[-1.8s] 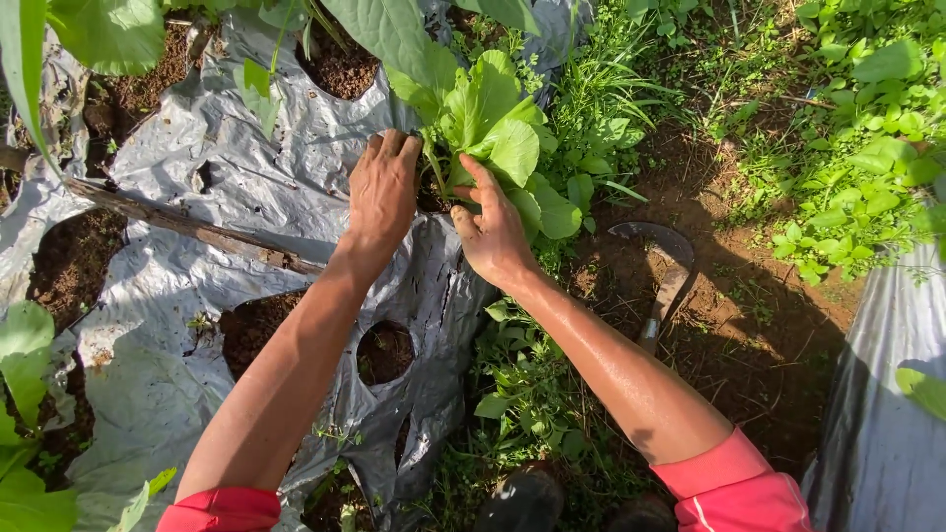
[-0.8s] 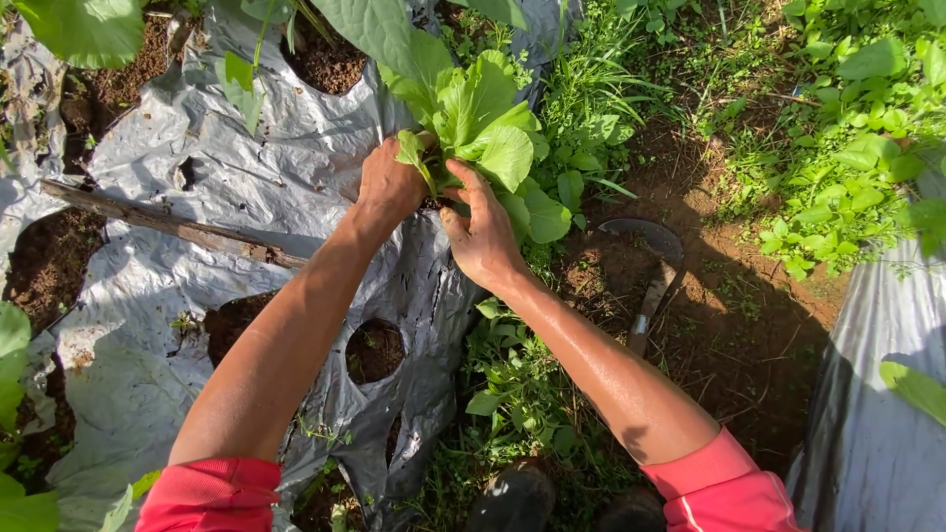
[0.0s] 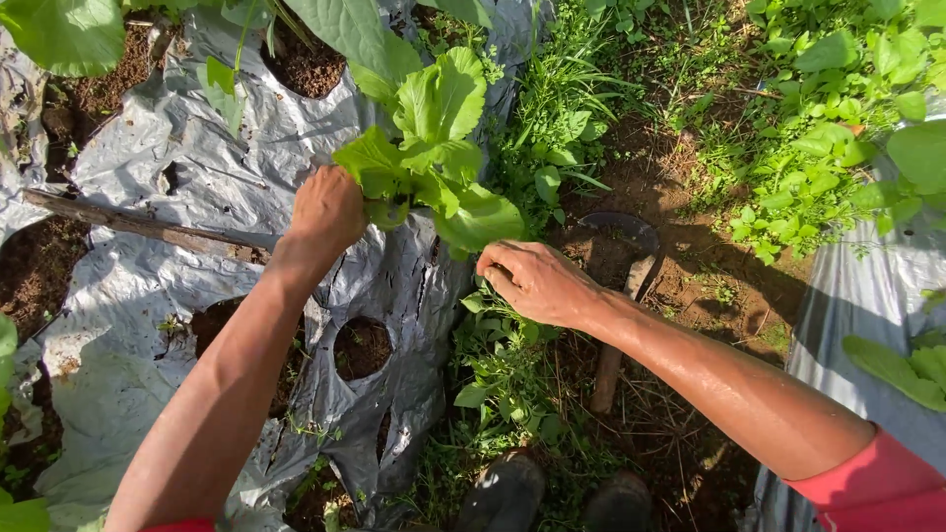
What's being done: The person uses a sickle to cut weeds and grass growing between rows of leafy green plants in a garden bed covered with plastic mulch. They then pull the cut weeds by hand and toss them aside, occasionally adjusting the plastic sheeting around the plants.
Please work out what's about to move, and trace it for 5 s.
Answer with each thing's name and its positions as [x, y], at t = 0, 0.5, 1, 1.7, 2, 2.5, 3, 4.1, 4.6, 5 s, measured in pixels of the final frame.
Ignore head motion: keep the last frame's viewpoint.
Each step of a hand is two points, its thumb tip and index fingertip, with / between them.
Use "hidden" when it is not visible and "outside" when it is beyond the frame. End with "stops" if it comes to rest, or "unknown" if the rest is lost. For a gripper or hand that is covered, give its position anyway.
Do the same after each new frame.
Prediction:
sickle with wooden handle: [633, 284] [633, 284] [654, 283] [759, 321] [804, 244] [762, 142] [728, 158] [761, 131] [782, 126] [722, 191]
left hand: [361, 213]/[362, 204] [506, 354]/[522, 306] [490, 362]/[508, 312] [454, 405]/[473, 352] [530, 316]/[542, 274] [646, 242]/[639, 214] [595, 239]/[594, 219] [565, 264]/[570, 248] [579, 267]/[584, 247] [579, 253]/[586, 233]
right hand: [499, 275]/[483, 267] [604, 331]/[627, 326] [623, 310]/[635, 307] [759, 372]/[797, 341] [766, 278]/[770, 292] [704, 192]/[685, 208] [701, 209]/[688, 225] [732, 187]/[717, 209] [737, 200]/[717, 217] [699, 251]/[687, 270]

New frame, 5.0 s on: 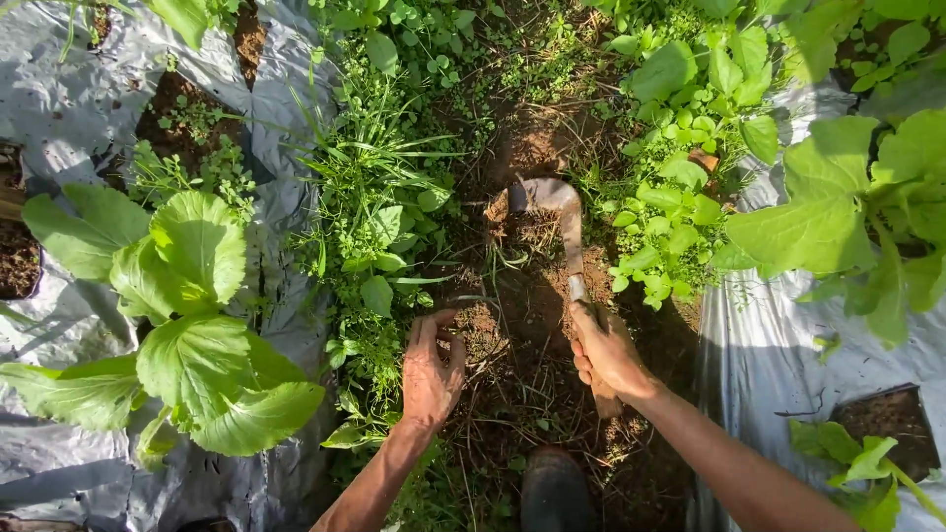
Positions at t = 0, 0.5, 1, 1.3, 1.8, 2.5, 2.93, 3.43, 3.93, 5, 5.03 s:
sickle with wooden handle: [573, 259] [521, 231] [505, 280] [485, 248] [483, 288] [528, 234] [509, 256] [485, 353] [499, 319] [502, 331] [493, 343]
left hand: [453, 336]/[454, 312] [421, 233]/[430, 209] [405, 280]/[413, 273] [405, 304]/[410, 281] [395, 319]/[402, 287] [403, 383]/[396, 370] [388, 402]/[392, 368] [404, 421]/[407, 387] [441, 445]/[459, 398] [429, 414]/[440, 381] [434, 395]/[439, 368]
right hand: [580, 303]/[575, 321] [524, 260]/[523, 281] [532, 317]/[524, 313] [503, 275]/[501, 291] [514, 323]/[512, 335] [520, 294]/[515, 307] [504, 315]/[506, 320] [525, 383]/[532, 381] [526, 367]/[526, 355] [525, 387]/[524, 370] [524, 391]/[527, 376]

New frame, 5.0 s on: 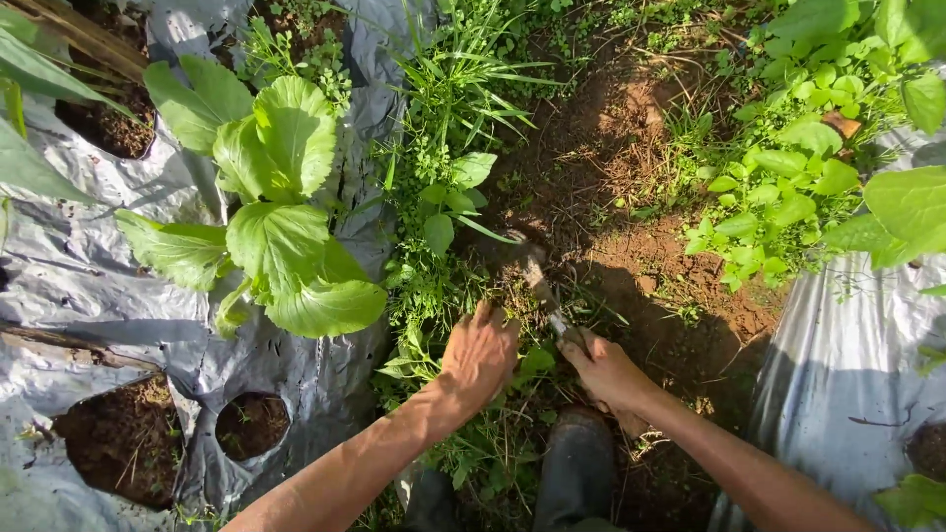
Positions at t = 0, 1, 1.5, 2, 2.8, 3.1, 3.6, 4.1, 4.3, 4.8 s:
sickle with wooden handle: [544, 296] [553, 244] [549, 249] [549, 248] [548, 248] [605, 204] [594, 175] [572, 182] [581, 178] [576, 170]
clump of long-bladed grass: [454, 78] [454, 78] [454, 78] [454, 78] [454, 78] [454, 78] [454, 78] [454, 78] [454, 78] [476, 60]
broad-leaved weed bunch: [451, 195] [451, 195] [451, 195] [451, 195] [451, 195] [451, 195] [500, 199] [493, 199] [514, 189] hidden
left hand: [480, 331]/[490, 305] [405, 313]/[429, 276] [433, 261]/[468, 241] [538, 340]/[521, 340] [459, 306]/[460, 287] [425, 218]/[417, 194] [473, 219]/[467, 218] [460, 197]/[474, 161] [485, 208]/[486, 188] [467, 111]/[449, 67]
right hand: [569, 347]/[571, 335] [558, 304]/[566, 312] [552, 296]/[550, 297] [549, 294]/[552, 293] [548, 295]/[553, 292] [578, 261]/[580, 250] [569, 228]/[568, 232] [555, 240]/[552, 244] [558, 239]/[556, 239] [547, 223]/[545, 227]

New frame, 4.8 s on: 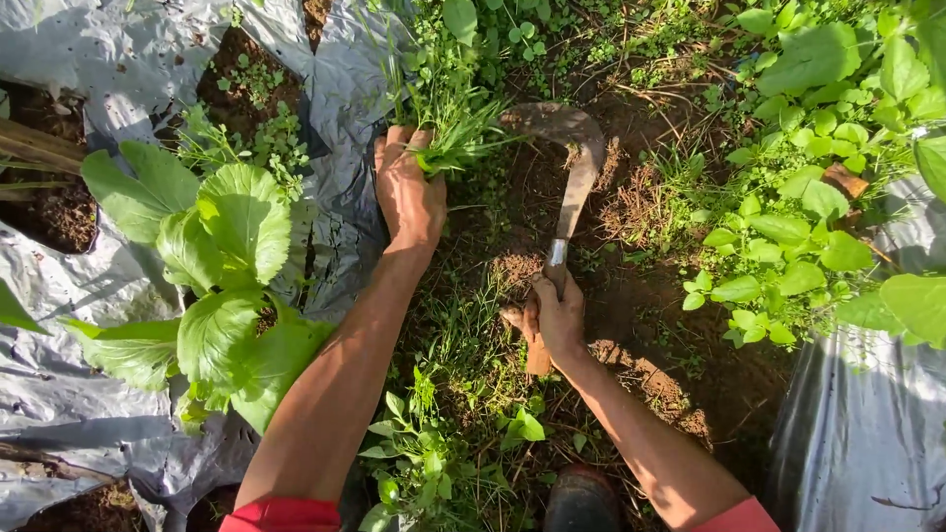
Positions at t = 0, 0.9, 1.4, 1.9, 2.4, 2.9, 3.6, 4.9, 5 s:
sickle with wooden handle: [566, 222] [537, 238] [594, 206] stops
clump of long-bladed grass: [448, 136] [448, 210] [491, 163] [491, 163] [496, 194] hidden hidden hidden hidden
handful of small leafy weeds: [443, 66] [443, 66] [443, 66] [461, 96] [454, 169] [473, 140] [510, 227] [489, 218] [489, 218]
left hand: [447, 170]/[425, 128] [453, 234]/[450, 224] [445, 197]/[444, 160] [456, 147]/[467, 142] [451, 214]/[458, 201] [456, 141]/[453, 118] [501, 253]/[506, 217] [472, 163]/[465, 110] [462, 131]/[459, 80]
right hand: [539, 279]/[536, 282] [518, 292]/[516, 301] [563, 263]/[560, 264] [565, 269]/[559, 271] stops

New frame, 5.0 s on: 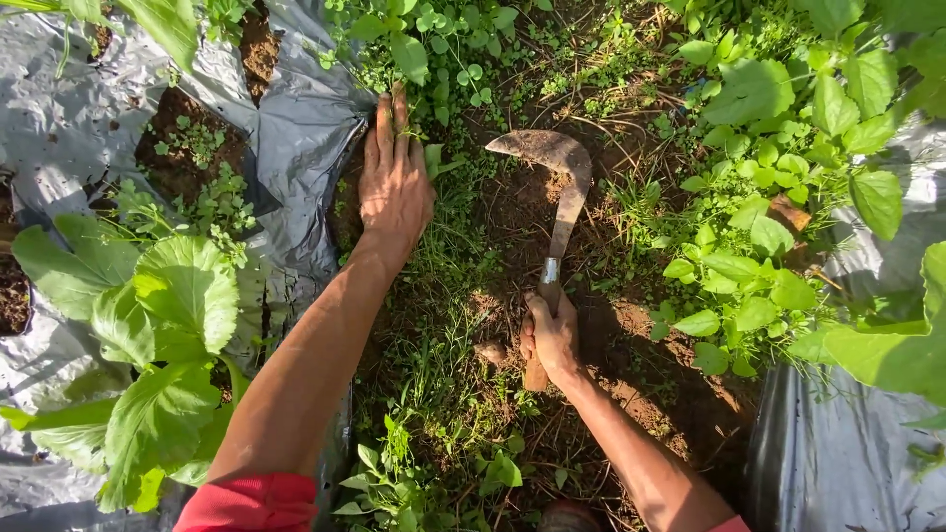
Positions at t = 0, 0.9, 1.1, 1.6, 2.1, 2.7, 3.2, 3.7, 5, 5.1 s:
sickle with wooden handle: [559, 239] [555, 240] [565, 210] [522, 236] [505, 326] [536, 288] stops
handful of small leafy weeds: [452, 254] [453, 254] [470, 305] [477, 379] [478, 419] stops
small-leaved weed sprigs: [203, 207] [203, 207] [203, 207] [203, 207] [203, 207] [203, 207] [195, 205] [232, 178] [121, 143] [112, 139]
left hand: [417, 168]/[410, 119] [469, 271]/[441, 230] [468, 326]/[450, 293] [474, 416]/[457, 378] [474, 459]/[469, 410] [407, 528]/[402, 438] [257, 356]/[137, 316] [320, 302]/[289, 267] [339, 278]/[308, 246] [331, 277]/[234, 240]
right hand: [533, 297]/[529, 302] [527, 294]/[525, 298] [538, 255]/[538, 262] [531, 292]/[538, 298] [528, 380]/[541, 357] [467, 320]/[479, 325] [211, 250]/[217, 220] [241, 214]/[253, 190] [113, 161]/[160, 166] [96, 129]/[172, 181]

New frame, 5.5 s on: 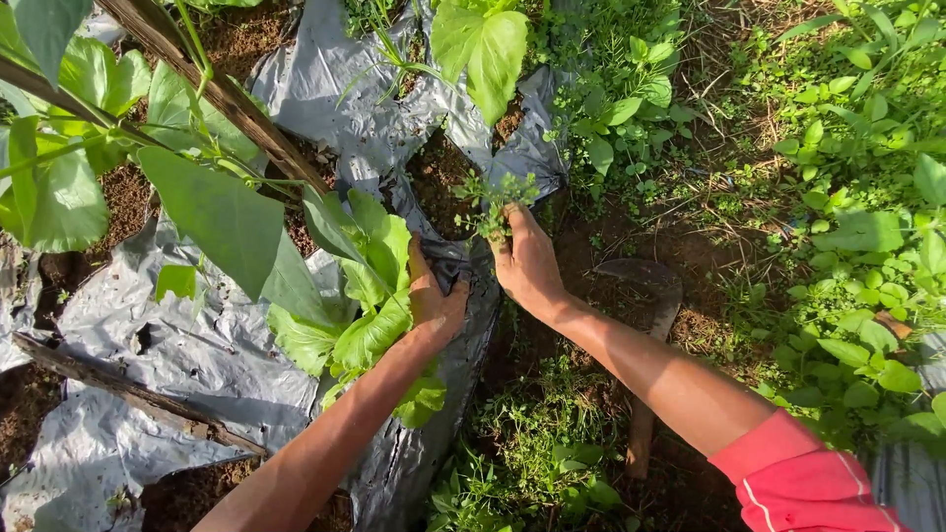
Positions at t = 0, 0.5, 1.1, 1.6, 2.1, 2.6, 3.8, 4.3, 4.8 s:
sickle with wooden handle: [661, 328] [661, 328] [673, 344] [670, 419] [749, 361] [728, 383] [779, 361] [775, 369] [742, 397]
left hand: [464, 277]/[411, 228] [541, 360]/[526, 298] [536, 490]/[524, 417] outside/[538, 458] outside/[536, 470] outside/[536, 466] [540, 523]/[528, 466] [537, 521]/[528, 464] [538, 515]/[531, 462]
right hand: [500, 238]/[499, 219] [614, 407]/[617, 384] [652, 362]/[668, 366] [650, 440]/[646, 434] [720, 381]/[725, 383] [705, 396]/[712, 387] [730, 369]/[734, 365] [730, 381]/[730, 390] [705, 405]/[706, 407]

